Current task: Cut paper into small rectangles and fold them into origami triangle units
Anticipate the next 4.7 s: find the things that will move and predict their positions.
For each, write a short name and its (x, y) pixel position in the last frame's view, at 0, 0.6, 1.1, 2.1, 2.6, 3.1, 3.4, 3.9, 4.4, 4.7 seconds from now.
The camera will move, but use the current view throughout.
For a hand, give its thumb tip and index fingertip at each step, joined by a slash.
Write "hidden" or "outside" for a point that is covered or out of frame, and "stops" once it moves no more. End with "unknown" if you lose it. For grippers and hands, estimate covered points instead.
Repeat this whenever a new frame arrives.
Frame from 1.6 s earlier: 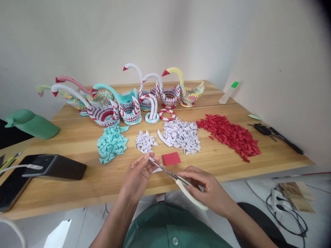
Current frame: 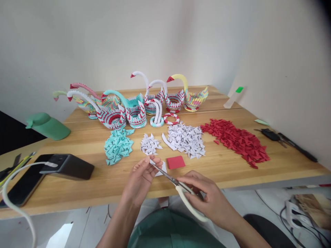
cream-handled scissors: (180, 186) (176, 180) (178, 182) (221, 158) (231, 155) stops
folded white paper triangle: (152, 163) (155, 161) (151, 159) (143, 155) (147, 143) hidden hidden hidden hidden hidden
small white paper sheet: (161, 169) (161, 169) (161, 169) (161, 169) (161, 169) (161, 169) (161, 169) (158, 171) (166, 175) (162, 174)
left hand: (150, 157)/(153, 157) (155, 158)/(157, 158) (150, 155)/(152, 155) (141, 150)/(143, 152) (147, 143)/(147, 143) (138, 152)/(138, 146) (137, 163)/(139, 159) (139, 164)/(141, 159) (149, 167)/(151, 160) (155, 163)/(154, 169)
right hand: (186, 191)/(176, 181) (183, 187)/(174, 175) (185, 187)/(174, 178) (225, 166)/(222, 157) (221, 166)/(212, 160) (180, 206)/(178, 215) (159, 174)/(158, 170) (159, 174)/(162, 176) (165, 168)/(161, 160) (172, 163)/(166, 158)

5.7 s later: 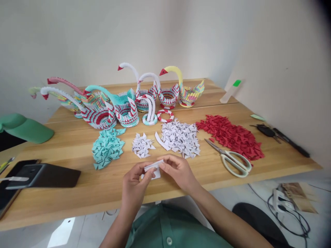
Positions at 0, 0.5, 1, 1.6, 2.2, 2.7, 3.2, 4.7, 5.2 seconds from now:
small white paper sheet: (154, 165) (153, 166) (153, 165) (156, 161) (154, 159) (155, 166) (155, 166) (158, 170) (160, 168)
left hand: (154, 169)/(153, 165) (155, 166)/(153, 165) (155, 167)/(155, 168) (155, 163)/(154, 173) (148, 158)/(151, 165) (152, 164)/(148, 174) (156, 171)/(154, 181) (158, 170)/(158, 176) (157, 172)/(158, 179)
right hand: (159, 164)/(157, 161) (160, 162)/(158, 164) (160, 161)/(159, 165) (159, 162)/(157, 151) (159, 161)/(156, 151) (167, 163)/(160, 156) (158, 167)/(157, 170) (158, 163)/(159, 168) (159, 166)/(160, 165)

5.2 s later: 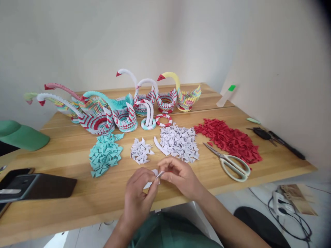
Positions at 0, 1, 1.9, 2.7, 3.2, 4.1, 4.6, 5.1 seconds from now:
small white paper sheet: (159, 175) (176, 166) (170, 184) (168, 173) (159, 169) (155, 167) stops
left hand: (156, 178)/(158, 186) (173, 164)/(172, 171) (164, 187)/(166, 191) (162, 174)/(163, 180) (155, 170)/(156, 176) (152, 167)/(154, 170) (153, 166)/(153, 165) (153, 166)/(153, 164)
right hand: (159, 173)/(159, 171) (176, 159)/(171, 164) (172, 184)/(171, 185) (170, 166)/(166, 173) (162, 164)/(159, 167) (160, 166)/(155, 159) (165, 169)/(155, 163) (164, 170)/(155, 162)

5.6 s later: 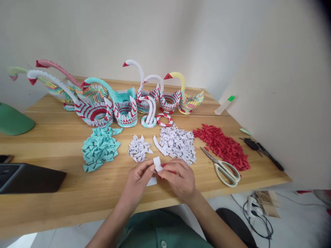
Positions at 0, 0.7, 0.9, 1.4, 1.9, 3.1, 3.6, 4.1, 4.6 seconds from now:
small white paper sheet: (158, 164) (157, 165) (160, 166) (159, 164) (158, 162) (158, 173) (160, 173) (163, 176) (162, 175)
left hand: (158, 166)/(159, 165) (158, 169)/(157, 175) (157, 169)/(157, 176) (160, 169)/(158, 175) (157, 166)/(154, 170) (159, 167)/(158, 175) (162, 167)/(160, 174) (164, 172)/(164, 176) (161, 172)/(162, 178)
right hand: (164, 172)/(158, 174) (163, 168)/(163, 170) (163, 166)/(165, 170) (163, 166)/(165, 160) (160, 169)/(160, 159) (168, 170)/(162, 171) (168, 173)/(161, 174) (166, 171)/(167, 173) (165, 172)/(166, 174)

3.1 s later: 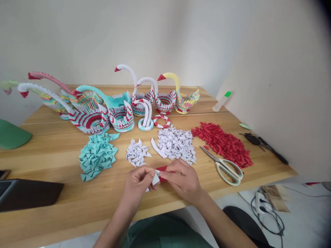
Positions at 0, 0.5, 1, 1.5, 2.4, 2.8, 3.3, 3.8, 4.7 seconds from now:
small white paper sheet: (156, 178) (158, 178) (161, 180) (160, 180) (153, 166) (157, 166) (156, 168) stops
left hand: (156, 171)/(156, 179) (159, 171)/(158, 178) (161, 176)/(162, 180) (159, 176)/(161, 182) (149, 164)/(149, 171) (155, 170)/(155, 177) (154, 170)/(156, 176) stops
right hand: (166, 173)/(160, 175) (166, 177)/(159, 178) (163, 175)/(165, 177) (162, 176)/(164, 177) (164, 171)/(162, 165) (162, 168)/(160, 166) (165, 170)/(161, 175) (161, 168)/(162, 172) (160, 167)/(162, 171)

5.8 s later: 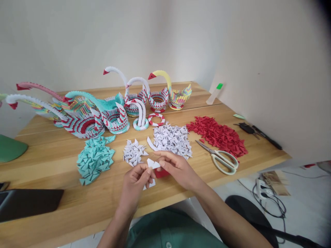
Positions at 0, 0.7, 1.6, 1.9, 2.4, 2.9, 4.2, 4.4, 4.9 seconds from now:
small white paper sheet: (153, 164) (156, 167) (155, 169) (156, 169) (155, 168) (153, 166) (153, 173) stops
right hand: (159, 164)/(152, 155) (156, 163)/(161, 167) (156, 165)/(162, 169) (157, 166)/(162, 169) (156, 163)/(158, 166) (161, 153)/(157, 163) (159, 166)/(157, 172) stops

